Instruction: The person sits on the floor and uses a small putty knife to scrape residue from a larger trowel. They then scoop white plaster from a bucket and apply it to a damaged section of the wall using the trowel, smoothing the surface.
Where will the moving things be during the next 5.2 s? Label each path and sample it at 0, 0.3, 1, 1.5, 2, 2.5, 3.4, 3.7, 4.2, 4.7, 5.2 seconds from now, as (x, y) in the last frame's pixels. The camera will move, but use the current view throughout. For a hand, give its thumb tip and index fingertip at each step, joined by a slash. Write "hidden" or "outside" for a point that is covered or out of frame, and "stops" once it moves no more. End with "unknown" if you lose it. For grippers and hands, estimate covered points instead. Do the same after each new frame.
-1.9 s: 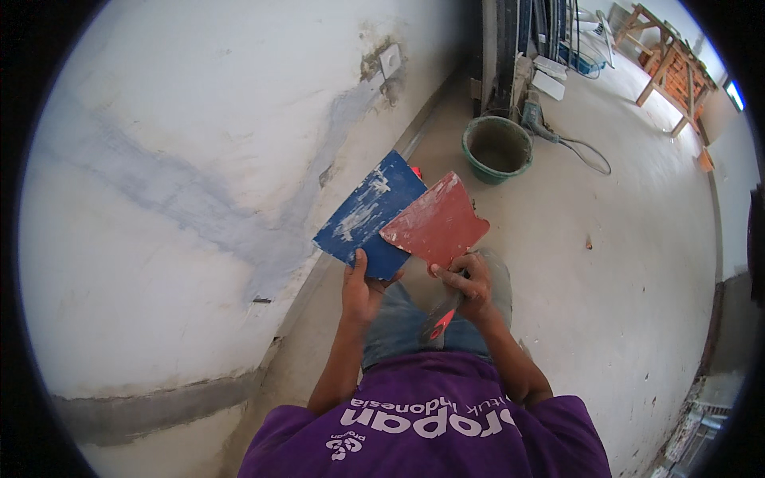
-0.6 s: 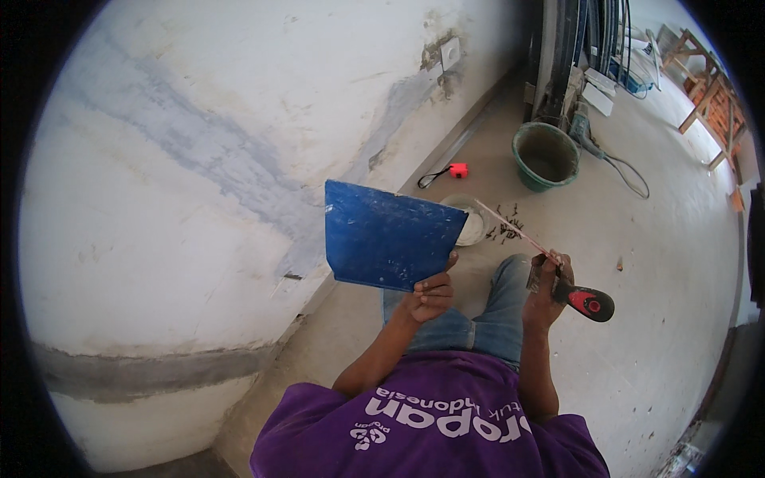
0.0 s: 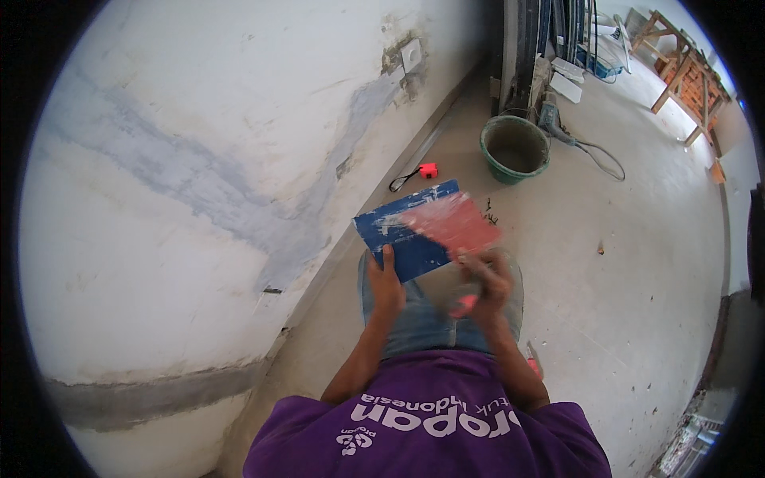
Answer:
blue plastic scraper: (404, 235) (406, 231) (401, 241) (434, 228) (366, 250) (368, 255) (364, 253) (375, 244) (406, 223) (414, 225) (404, 225)
red plastic scraper: (454, 225) (472, 223) (445, 248) (441, 267) (371, 274) (370, 281) (370, 278) (376, 269) (394, 242) (393, 243) (379, 239)
putty knife with black and red handle: (464, 301) (511, 274) (520, 245) (502, 263) (502, 237) (454, 202) (467, 215) (473, 210) (480, 214) (459, 221) (477, 212)
left hand: (386, 244)/(386, 240) (377, 247)/(381, 243) (384, 252)/(395, 249) (399, 272)/(418, 265) (359, 276)/(357, 273) (356, 282)/(352, 283) (351, 280)/(354, 280) (354, 269)/(359, 269) (373, 237)/(378, 236) (373, 227)/(382, 229) (359, 223)/(367, 224)
right hand: (459, 274)/(466, 254) (486, 261)/(496, 245) (496, 250)/(498, 255) (479, 265)/(476, 274) (496, 236)/(498, 239) (446, 205)/(452, 199) (475, 201)/(472, 206) (491, 197)/(486, 203) (515, 201)/(493, 202) (484, 232)/(466, 210) (505, 216)/(484, 202)

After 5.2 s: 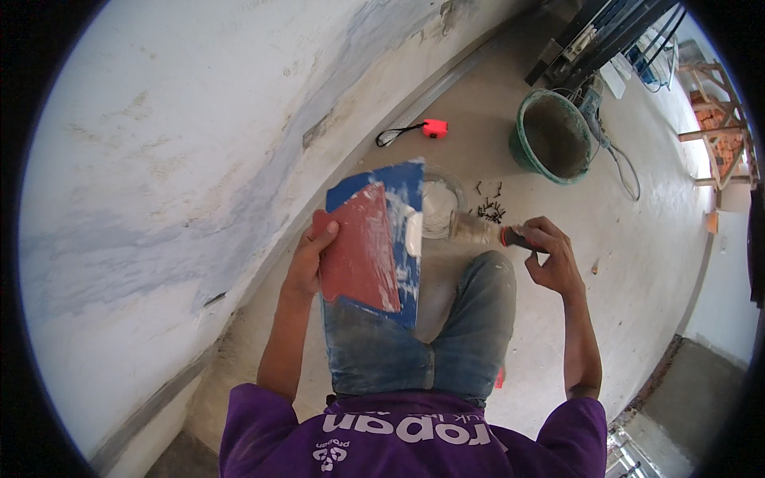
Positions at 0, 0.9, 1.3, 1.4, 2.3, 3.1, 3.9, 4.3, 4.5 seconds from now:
blue plastic scraper: (398, 233) (369, 225) (374, 226) (385, 230) (405, 244) (410, 245) (381, 184) (356, 220) (317, 253)
red plastic scraper: (359, 249) (350, 252) (354, 251) (361, 251) (370, 255) (378, 254) (381, 231) (399, 250) (458, 297)
putty knife with black and red handle: (502, 235) (465, 210) (483, 224) (485, 235) (520, 221) (482, 222) (467, 233) stops
left hand: (331, 222)/(343, 219) (321, 243)/(330, 236) (327, 239)/(336, 233) (335, 237)/(344, 233) (354, 227)/(363, 220) (363, 224)/(376, 218) (349, 242)/(348, 220) (325, 268)/(332, 240) (283, 289)/(291, 258)
right hand: (535, 253)/(517, 228) (473, 203)/(476, 208) (511, 224)/(500, 229) (511, 240)/(497, 236) (544, 235)/(535, 218) (502, 241)/(497, 220) (419, 272)/(419, 255) (436, 284)/(436, 275) (500, 312)/(488, 290)

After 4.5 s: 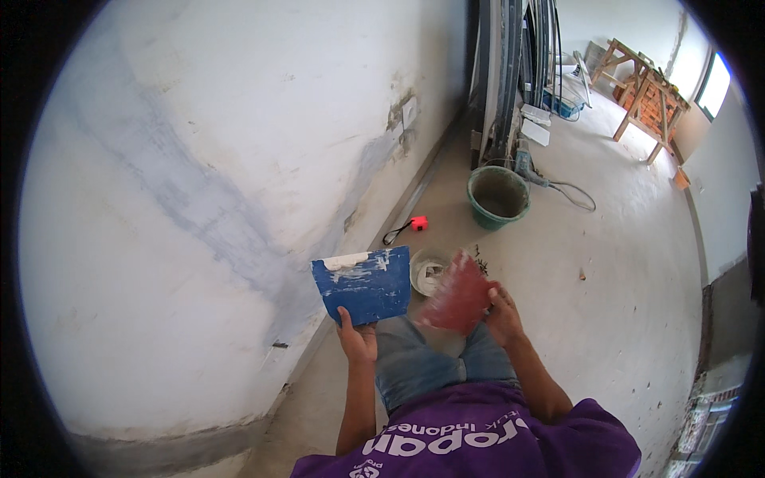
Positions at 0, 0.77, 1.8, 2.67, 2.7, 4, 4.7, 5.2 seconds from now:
blue plastic scraper: (362, 284) (385, 287) (412, 283) (424, 295) (421, 293) (384, 333) stops
red plastic scraper: (458, 295) (451, 271) (516, 245) (497, 263) (498, 259) (425, 146) (412, 131) (374, 174)
left hand: (343, 306)/(344, 296) (383, 314)/(374, 300) (395, 300)/(391, 285) (387, 289)/(387, 281) (384, 289)/(382, 279) (364, 328)/(359, 324) stops
right hand: (488, 291)/(477, 286) (468, 262)/(464, 254) (536, 251)/(523, 239) (510, 278)/(504, 267) (512, 277)/(506, 267) (433, 152)/(433, 147) (420, 138)/(419, 132) (394, 184)/(389, 170)

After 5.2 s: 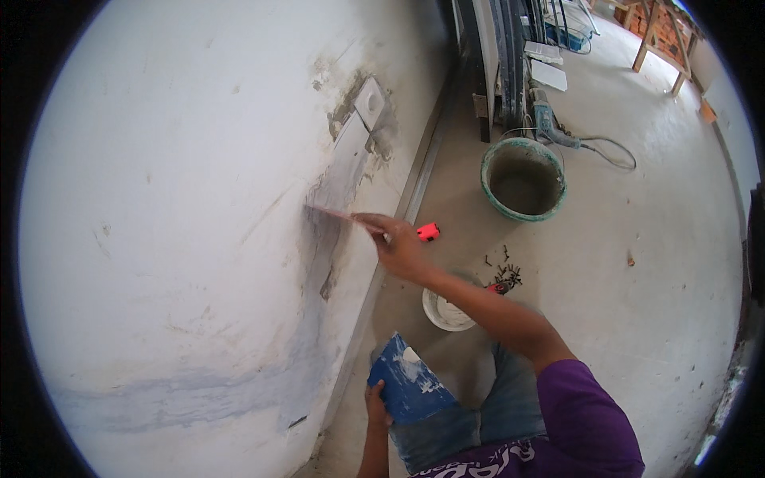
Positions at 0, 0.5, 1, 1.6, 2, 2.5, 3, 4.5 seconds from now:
red plastic scraper: (343, 216) (387, 124) (373, 152) (373, 147) (381, 110) (325, 161) (374, 115) (374, 100)
right hand: (375, 221)/(363, 204) (398, 135)/(395, 121) (387, 165)/(382, 146) (383, 163)/(374, 146) (383, 127)/(386, 115) (350, 188)/(340, 161) (387, 122)/(389, 115) (381, 101)/(384, 97)

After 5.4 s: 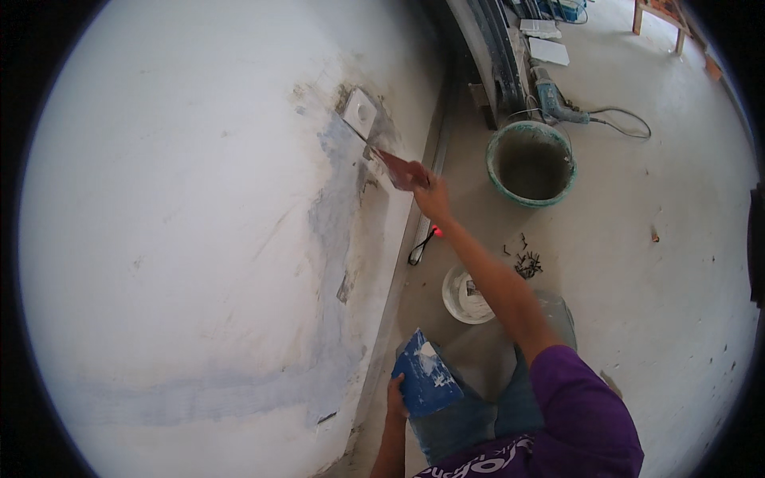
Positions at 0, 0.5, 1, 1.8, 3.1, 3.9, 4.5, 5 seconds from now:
blue plastic scraper: (424, 375) (425, 380) (425, 380) (424, 379) (423, 378) (425, 375) (426, 374) (410, 359)
red plastic scraper: (399, 170) (384, 151) (371, 153) (376, 145) (384, 158) (380, 182) (376, 251) (507, 306)
left hand: (401, 375)/(408, 371) (402, 378)/(408, 372) (403, 377)/(410, 371) (403, 376)/(409, 371) (402, 375)/(409, 370) (402, 373)/(409, 369) (402, 373)/(410, 368) (379, 372)/(390, 356)
right hand: (411, 177)/(410, 167) (401, 155)/(397, 144) (382, 178)/(377, 155) (394, 152)/(389, 141) (400, 175)/(391, 159) (394, 212)/(389, 198) (394, 255)/(382, 243) (514, 313)/(514, 300)

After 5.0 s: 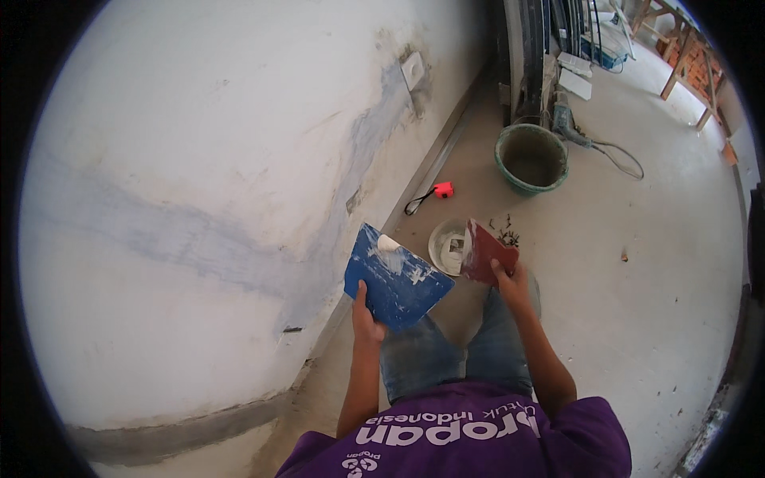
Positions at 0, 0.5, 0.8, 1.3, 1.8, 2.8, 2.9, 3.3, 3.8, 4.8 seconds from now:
blue plastic scraper: (393, 278) (391, 297) (395, 301) (400, 304) (171, 323) (66, 370) (63, 358) (65, 359) (63, 357) (55, 348)
red plastic scraper: (488, 253) (476, 279) (428, 287) (429, 286) (434, 302) (339, 249) (384, 206) (342, 265) (402, 139) (418, 92)
left hand: (363, 282)/(374, 274) (367, 304)/(365, 293) (378, 310)/(372, 298) (387, 316)/(383, 304) (186, 359)/(183, 342) (81, 367)/(78, 317) (79, 357)/(77, 306) (79, 356)/(74, 312) (80, 360)/(79, 316) (78, 355)/(70, 327)
right hand: (493, 259)/(494, 251) (485, 291)/(479, 272) (461, 300)/(441, 284) (456, 302)/(439, 286) (451, 292)/(436, 282) (351, 248)/(345, 234) (385, 214)/(384, 203) (349, 267)/(343, 256) (407, 152)/(405, 140) (423, 101)/(426, 93)

